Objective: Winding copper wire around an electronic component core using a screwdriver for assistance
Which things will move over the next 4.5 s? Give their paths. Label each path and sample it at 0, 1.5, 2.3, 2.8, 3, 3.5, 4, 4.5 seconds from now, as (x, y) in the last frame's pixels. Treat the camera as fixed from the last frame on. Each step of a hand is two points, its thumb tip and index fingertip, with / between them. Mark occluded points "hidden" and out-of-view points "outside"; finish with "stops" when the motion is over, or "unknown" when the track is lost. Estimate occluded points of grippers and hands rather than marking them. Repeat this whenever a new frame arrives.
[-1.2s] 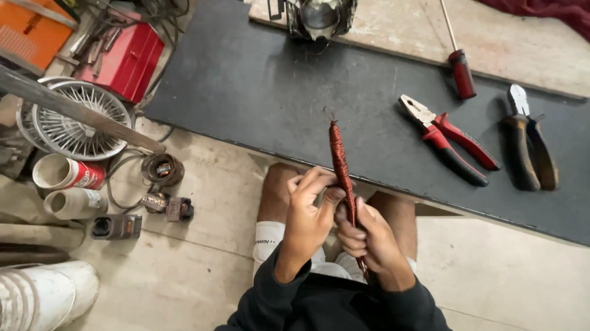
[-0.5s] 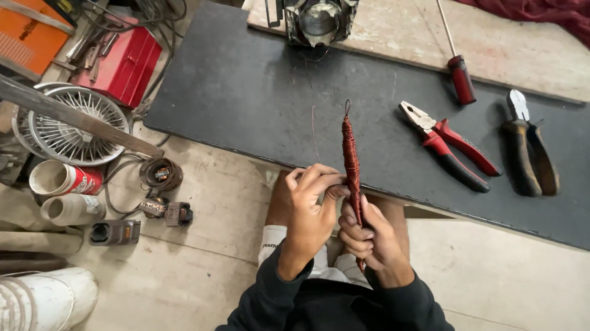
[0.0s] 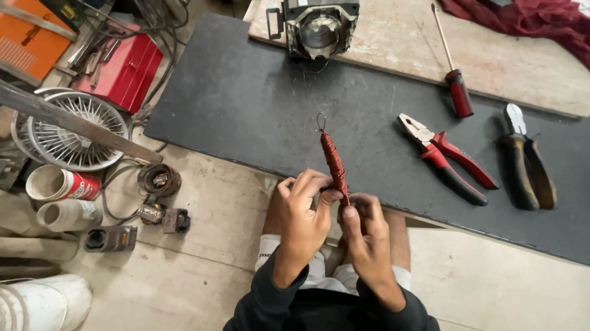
elongated bundle of wound copper wire: (342, 190) (337, 172) (324, 157) (341, 153) (337, 147) stops
left hand: (341, 195)/(339, 188) (331, 162)/(335, 167) (317, 146)/(324, 152) (333, 141)/(343, 142) (333, 143)/(334, 142) (329, 139)/(337, 136) (330, 136)/(335, 134) (343, 143)/(345, 139)
right hand: (348, 212)/(345, 202) (353, 175)/(339, 195) (334, 180)/(322, 173) (348, 171)/(355, 183) (355, 168)/(335, 164) (351, 158)/(330, 174) (347, 158)/(350, 172) (357, 157)/(342, 173)

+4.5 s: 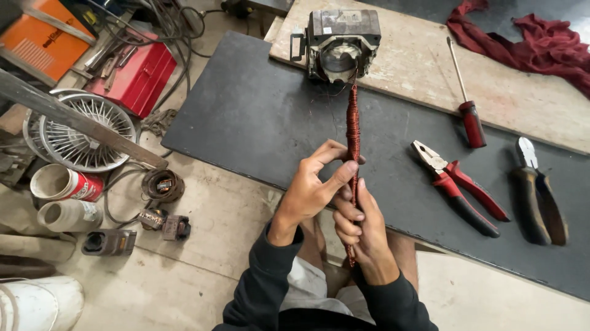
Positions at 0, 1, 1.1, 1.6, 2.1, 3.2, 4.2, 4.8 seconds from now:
elongated bundle of wound copper wire: (354, 168) (349, 166) (349, 166) (338, 161) (346, 161) (341, 158) (344, 150) (347, 136)
left hand: (360, 168)/(361, 164) (342, 157)/(351, 161) (343, 154)/(350, 159) (337, 155)/(341, 156) (343, 159)/(341, 166) (338, 153)/(345, 150) (341, 135)/(353, 138) (342, 125)/(344, 125)
right hand: (368, 180)/(352, 195) (361, 178)/(349, 192) (360, 176)/(352, 191) (352, 173)/(334, 175) (356, 161)/(338, 171) (362, 159)/(338, 175) (355, 154)/(348, 166) (357, 144)/(337, 147)

